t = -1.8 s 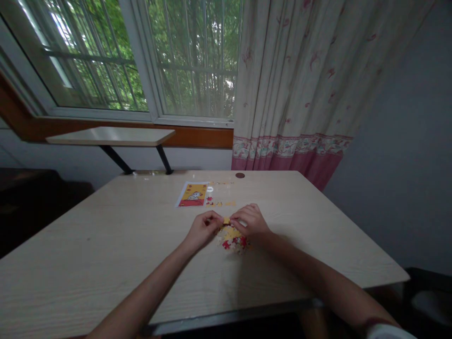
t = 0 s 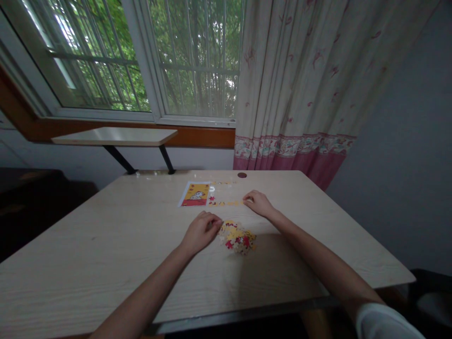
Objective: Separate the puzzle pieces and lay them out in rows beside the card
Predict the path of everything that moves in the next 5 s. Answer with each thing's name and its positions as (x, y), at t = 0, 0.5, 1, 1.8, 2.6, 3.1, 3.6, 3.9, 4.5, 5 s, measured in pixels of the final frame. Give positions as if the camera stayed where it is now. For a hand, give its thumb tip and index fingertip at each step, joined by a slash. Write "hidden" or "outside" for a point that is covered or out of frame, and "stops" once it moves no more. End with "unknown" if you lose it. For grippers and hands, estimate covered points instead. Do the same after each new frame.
yellow puzzle piece with red patch: hidden hidden hidden (231, 222) (231, 222) (230, 222) (245, 204) (251, 199) stops
right hand: (245, 201)/(244, 201) (246, 203)/(243, 201) (241, 216)/(239, 217) (233, 228)/(232, 223) (235, 224)/(235, 226) (233, 223)/(233, 221) (249, 206)/(247, 205) (252, 201)/(251, 200) stops

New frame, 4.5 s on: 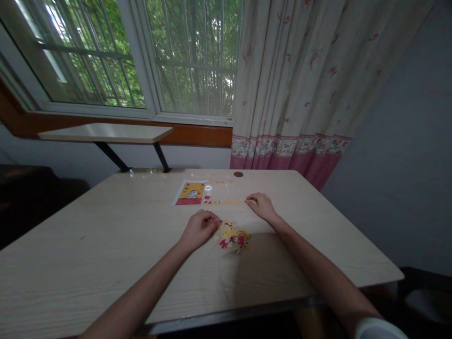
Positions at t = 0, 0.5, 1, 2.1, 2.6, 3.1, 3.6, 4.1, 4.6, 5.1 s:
yellow puzzle piece with red patch: hidden hidden hidden (226, 219) (226, 219) (227, 216) (248, 198) stops
left hand: (217, 221)/(219, 222) (216, 220)/(218, 221) (223, 222)/(229, 216) (223, 219)/(225, 217) (225, 220)/(223, 218) (222, 218)/(223, 214) (211, 217)/(215, 216) (210, 217)/(213, 216) (210, 216)/(214, 216) (216, 220)/(219, 217)
right hand: (248, 201)/(247, 201) (247, 202)/(246, 201) (242, 205)/(241, 205) (227, 225)/(228, 222) (227, 222)/(229, 219) (231, 218)/(232, 213) (250, 201)/(250, 198) (255, 202)/(255, 201) stops

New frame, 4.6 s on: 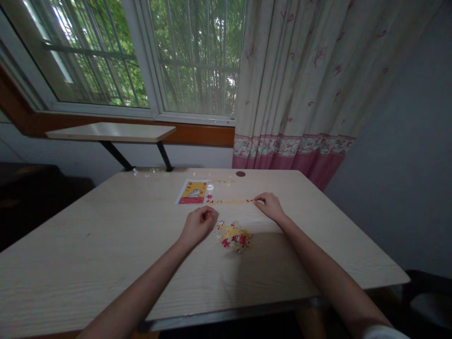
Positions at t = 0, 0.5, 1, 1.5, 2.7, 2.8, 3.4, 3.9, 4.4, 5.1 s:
white patterned puzzle piece: hidden hidden (223, 223) (225, 220) (249, 200) (249, 201) (241, 180) stops
left hand: (212, 215)/(216, 215) (218, 220)/(221, 216) (220, 224)/(222, 222) (223, 220)/(222, 219) (219, 224)/(219, 227) (218, 224)/(219, 227) (217, 223)/(217, 226) (216, 222)/(217, 225) (217, 227)/(221, 223) (225, 225)/(225, 224)
right hand: (255, 202)/(255, 201) (255, 201)/(255, 201) (254, 201)/(254, 199) (231, 221)/(230, 218) (253, 202)/(252, 201) (253, 202)/(252, 201) (244, 181)/(244, 181) (243, 181)/(242, 181) (249, 189)/(246, 189) (231, 227)/(231, 225)

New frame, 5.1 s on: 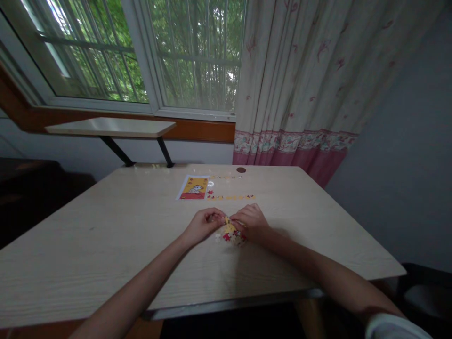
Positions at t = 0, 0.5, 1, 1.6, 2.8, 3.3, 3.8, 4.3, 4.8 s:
yellow patterned puzzle piece: (227, 219) (246, 199) (248, 198) (250, 188) (245, 177) stops
red puzzle piece: hidden (218, 224) (218, 224) (218, 224) (218, 224) (218, 224) (219, 223) (227, 222) (233, 219)
left hand: (226, 220)/(226, 219) (219, 216)/(221, 214) (217, 218)/(218, 220) (218, 218)/(219, 221) (217, 218)/(218, 220) (215, 222)/(223, 220) (217, 224)/(221, 223) (227, 220)/(228, 212) (225, 217)/(226, 212)
right hand: (232, 222)/(232, 220) (248, 203)/(248, 203) (251, 200)/(250, 200) (253, 189)/(252, 189) (247, 176)/(247, 176) (249, 206)/(247, 207) (246, 213)/(244, 214) (235, 223)/(234, 221) (238, 218)/(238, 218)

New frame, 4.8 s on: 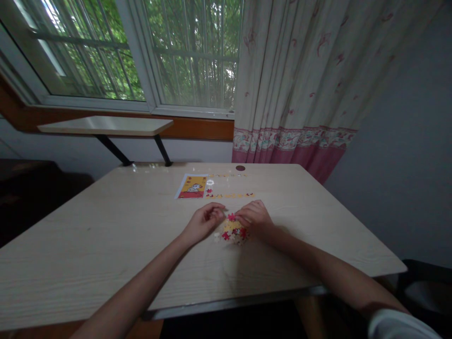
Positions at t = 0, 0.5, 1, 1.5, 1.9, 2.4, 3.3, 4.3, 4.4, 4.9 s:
red puzzle piece: (232, 218) (244, 200) (237, 191) (213, 170) stops
yellow puzzle piece: hidden hidden hidden hidden hidden hidden hidden (225, 213) (226, 213) (239, 199)
left hand: (224, 215)/(225, 210) (217, 217)/(219, 217) (217, 216)/(218, 218) (214, 216)/(216, 219) (215, 216)/(216, 218) (215, 216)/(217, 219) (220, 223)/(227, 223) (220, 215)/(221, 214) stops
right hand: (237, 217)/(237, 217) (248, 202)/(247, 201) (241, 190)/(241, 190) (217, 170)/(217, 171) (216, 172)/(217, 173) (221, 173)/(220, 173) (238, 214)/(238, 214) (233, 216)/(232, 212) (232, 216)/(232, 214) (244, 200)/(243, 201)

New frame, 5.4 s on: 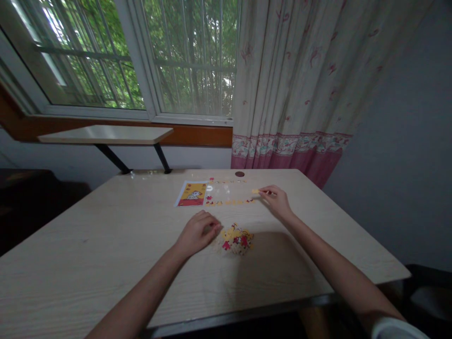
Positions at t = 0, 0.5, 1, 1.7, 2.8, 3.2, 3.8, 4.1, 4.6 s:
yellow puzzle piece: (256, 191) (261, 199) (259, 200) hidden (259, 201) (259, 201) (259, 201) hidden hidden
yellow puzzle piece with dark red marks: hidden hidden hidden hidden (229, 225) (227, 224) (229, 220) (243, 203) (241, 204)
right hand: (259, 193)/(258, 193) (265, 200)/(263, 199) (262, 201)/(261, 200) (253, 209)/(249, 208) (231, 227)/(231, 225) (230, 231)/(229, 223) (232, 225)/(231, 218) (244, 208)/(243, 201) (243, 210)/(242, 203)

